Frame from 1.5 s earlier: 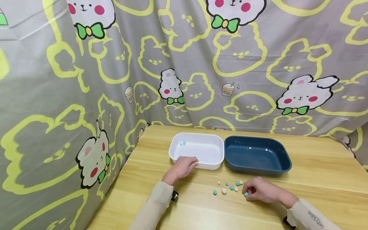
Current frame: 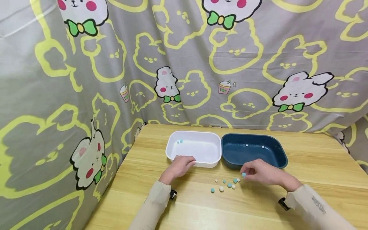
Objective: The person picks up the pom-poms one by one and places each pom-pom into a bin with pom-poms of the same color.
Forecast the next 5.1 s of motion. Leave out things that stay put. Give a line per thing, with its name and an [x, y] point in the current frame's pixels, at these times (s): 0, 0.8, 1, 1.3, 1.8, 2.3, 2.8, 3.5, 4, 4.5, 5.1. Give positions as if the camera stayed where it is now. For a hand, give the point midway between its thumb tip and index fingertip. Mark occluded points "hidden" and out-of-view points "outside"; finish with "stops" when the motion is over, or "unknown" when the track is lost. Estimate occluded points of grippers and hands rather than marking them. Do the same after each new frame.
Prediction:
light blue pom-pom: [244, 174] [232, 163] [227, 160] [222, 156] [217, 152] [214, 149] [213, 145] [204, 148] stops
right hand: [244, 178] [230, 167] [226, 162] [221, 158] [216, 154] [214, 151] [213, 147] [213, 144] [221, 149] [236, 166] [244, 180]

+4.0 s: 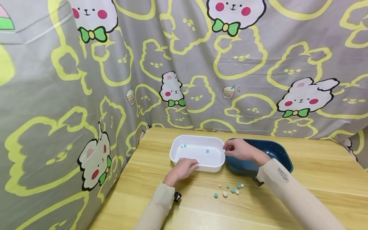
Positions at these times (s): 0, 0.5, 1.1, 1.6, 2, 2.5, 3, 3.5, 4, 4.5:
right hand: [225, 152] [240, 170] [248, 185] [242, 187] [240, 189] [240, 189] [241, 188] [242, 189] [243, 189] [242, 184]

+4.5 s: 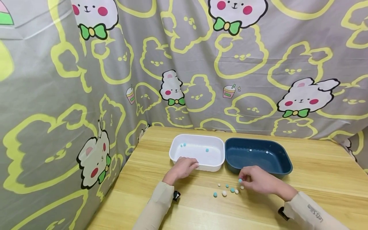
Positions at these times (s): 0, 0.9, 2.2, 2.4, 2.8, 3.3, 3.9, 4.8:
light blue pom-pom: [240, 181] [235, 170] [226, 156] [224, 154] [221, 152] [219, 150] [218, 146] [210, 150]
right hand: [241, 184] [236, 173] [227, 159] [225, 157] [222, 153] [219, 152] [219, 148] [219, 145]

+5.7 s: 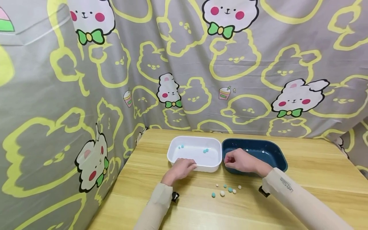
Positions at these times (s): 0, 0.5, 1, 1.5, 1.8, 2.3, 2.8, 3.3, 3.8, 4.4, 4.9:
light blue pom-pom: [231, 190] [231, 190] [231, 190] [231, 190] [230, 190] [230, 190] [230, 187] [232, 182] [232, 179] [225, 167] [218, 163]
right hand: [226, 167] [234, 183] [232, 191] [232, 193] [231, 194] [231, 193] [231, 190] [233, 186] [233, 182] [225, 171] [218, 166]

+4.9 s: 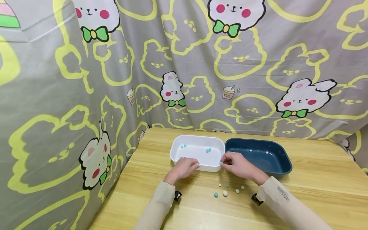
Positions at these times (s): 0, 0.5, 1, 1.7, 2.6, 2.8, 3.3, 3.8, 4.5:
light blue pom-pom: [221, 163] [218, 160] [216, 157] [217, 155] [217, 148] [217, 147] [216, 145] [216, 143] [215, 142]
right hand: [221, 166] [218, 163] [217, 160] [218, 157] [217, 149] [217, 148] [217, 147] [216, 144] [215, 143]

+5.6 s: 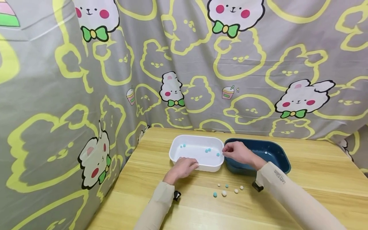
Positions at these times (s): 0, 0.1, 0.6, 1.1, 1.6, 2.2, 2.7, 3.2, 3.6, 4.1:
right hand: [224, 154] [225, 157] [230, 172] [228, 184] [228, 189] [227, 190] [228, 189] [228, 187] [228, 186] [226, 184]

